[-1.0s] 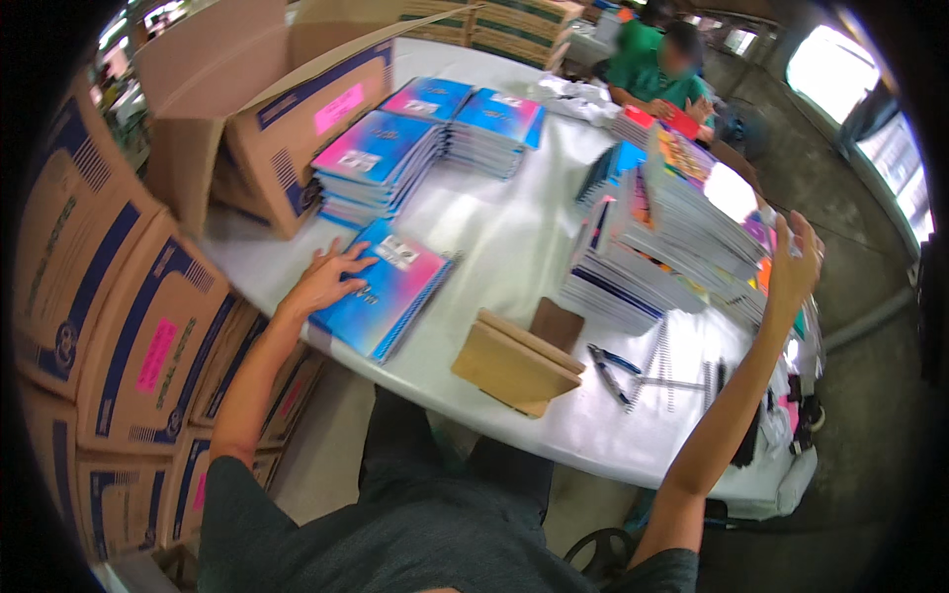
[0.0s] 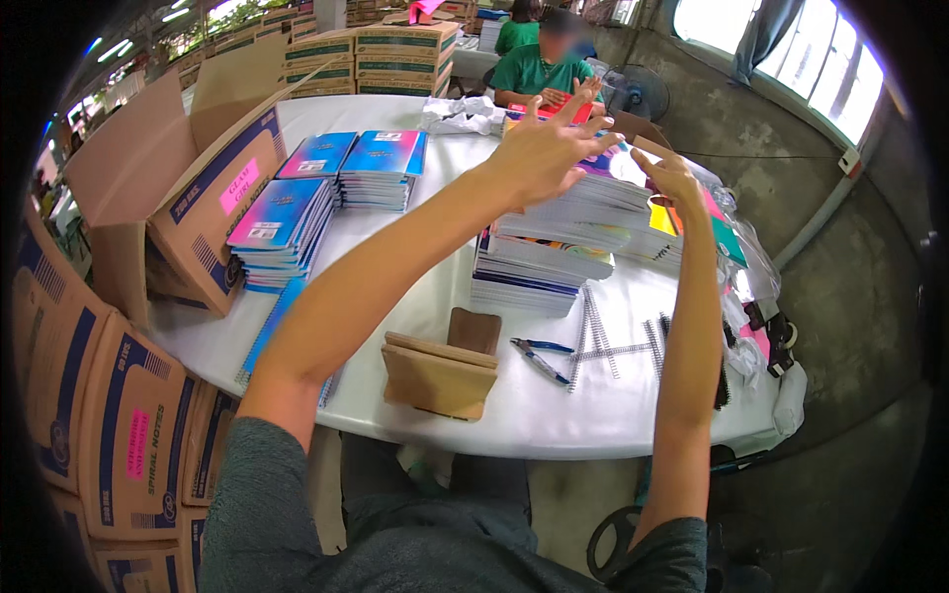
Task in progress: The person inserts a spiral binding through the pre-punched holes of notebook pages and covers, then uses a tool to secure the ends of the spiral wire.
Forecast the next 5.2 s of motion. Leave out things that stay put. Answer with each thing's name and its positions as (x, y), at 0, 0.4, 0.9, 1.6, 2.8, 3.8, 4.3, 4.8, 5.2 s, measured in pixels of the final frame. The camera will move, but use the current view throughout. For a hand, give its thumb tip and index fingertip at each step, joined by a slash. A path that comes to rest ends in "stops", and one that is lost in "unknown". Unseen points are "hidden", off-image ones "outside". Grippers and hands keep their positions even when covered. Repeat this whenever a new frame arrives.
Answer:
purple Glam Girl unbound notebook: (596, 151) (585, 147) (581, 142) (545, 246) (449, 361) stops
black spiral binding coil: (599, 332) (599, 332) (599, 332) (599, 332) (599, 332) (592, 320) (562, 345) (549, 353) (551, 368)
left hand: (571, 175)/(598, 144) (573, 171)/(580, 158) (566, 177)/(580, 159) (474, 282)/(478, 194) (397, 353)/(389, 302) (338, 333)/(305, 288) (509, 367)/(514, 308) (512, 375)/(525, 338) (512, 380)/(528, 341)
right hand: (628, 156)/(644, 178) (671, 163)/(655, 184) (669, 153)/(651, 182) (601, 270)/(605, 241) (507, 390)/(513, 371) (587, 295)/(603, 301) (563, 348)/(560, 330) (537, 369)/(531, 355) (537, 380)/(538, 362)

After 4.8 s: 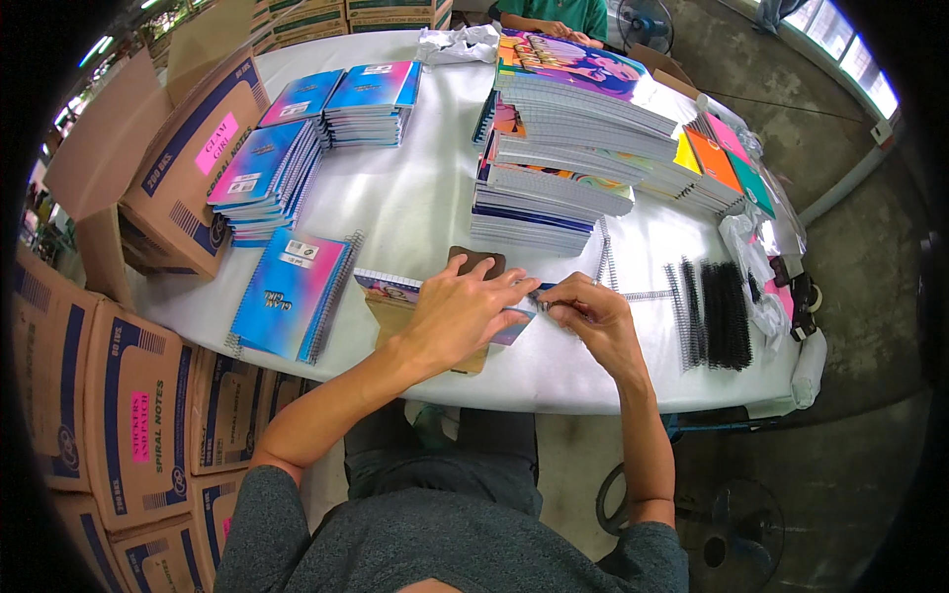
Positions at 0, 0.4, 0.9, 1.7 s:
black spiral binding coil: (560, 305) (559, 323) (556, 345) (535, 320)
left hand: (519, 325)/(535, 282) (519, 331)/(538, 286) (522, 351)/(538, 305) (515, 327)/(526, 241)
right hand: (548, 319)/(542, 303) (548, 332)/(549, 312) (553, 321)/(552, 320) (583, 309)/(543, 290)

